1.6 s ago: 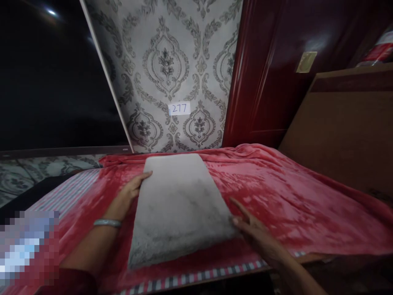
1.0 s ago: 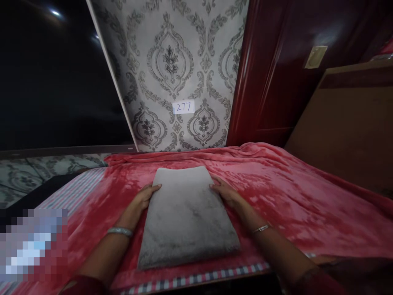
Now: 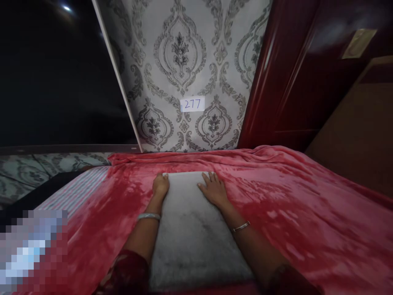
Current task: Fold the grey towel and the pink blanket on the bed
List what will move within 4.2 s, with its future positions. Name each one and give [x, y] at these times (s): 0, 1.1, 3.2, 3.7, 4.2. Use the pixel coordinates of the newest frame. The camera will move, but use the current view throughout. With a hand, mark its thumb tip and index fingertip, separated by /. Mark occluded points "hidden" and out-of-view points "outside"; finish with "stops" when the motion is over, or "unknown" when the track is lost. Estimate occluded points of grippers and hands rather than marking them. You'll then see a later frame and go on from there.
grey towel: [193, 225] [192, 220] [198, 212] [200, 216] [198, 208]
left hand: [166, 175]/[166, 176] [165, 201]/[166, 203] [174, 192]/[174, 193] [171, 192]/[176, 191] [170, 186]/[170, 182]
right hand: [198, 184]/[203, 174] [205, 217]/[203, 200] [225, 188]/[222, 187] [221, 177]/[220, 160] [225, 182]/[223, 170]

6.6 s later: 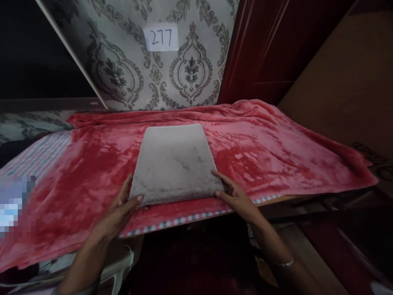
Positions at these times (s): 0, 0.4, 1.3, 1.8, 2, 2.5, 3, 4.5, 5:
grey towel: [176, 162] [176, 162] [173, 162] [173, 161] [172, 159] [174, 156] [203, 174] [239, 163] [238, 161]
left hand: [146, 196]/[135, 173] [146, 193]/[138, 172] [140, 190]/[136, 175] [133, 186]/[130, 170] [134, 196]/[120, 171] [148, 186]/[161, 174] [236, 230]/[233, 220] [252, 126]/[241, 126] unknown
right hand: [214, 192]/[211, 172] [215, 192]/[206, 182] [203, 200]/[192, 183] [178, 190]/[163, 177] [182, 185]/[164, 176] [202, 182]/[185, 170] [264, 198]/[230, 195] [327, 154]/[306, 155] [268, 173]/[266, 166]

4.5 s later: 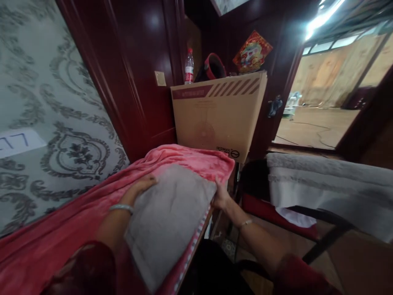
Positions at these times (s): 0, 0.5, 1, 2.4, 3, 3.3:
grey towel: [171, 217] [170, 217] [206, 183] [334, 177] [339, 179] [335, 179]
right hand: [207, 174]/[202, 179] [192, 209]/[192, 201] [250, 173]/[245, 164] [389, 148]/[378, 140] [354, 177]/[347, 145] [355, 176]/[348, 147]

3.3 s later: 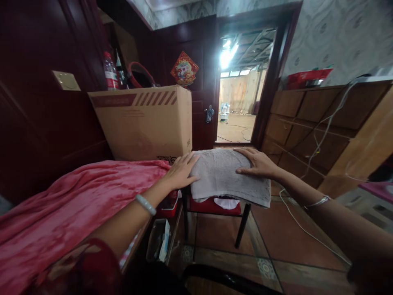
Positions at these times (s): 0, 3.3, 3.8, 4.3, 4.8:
pink fleece blanket: [61, 213] [61, 213] outside hidden hidden
right hand: [235, 171]/[232, 150] [41, 258]/[36, 255] outside outside outside

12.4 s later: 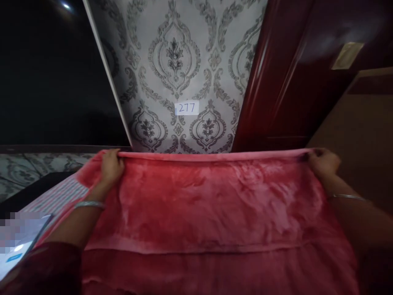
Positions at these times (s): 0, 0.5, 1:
pink fleece blanket: [212, 217] [204, 212] [202, 216]
left hand: [123, 159]/[118, 151] [105, 186]/[104, 185] [92, 209]/[89, 216]

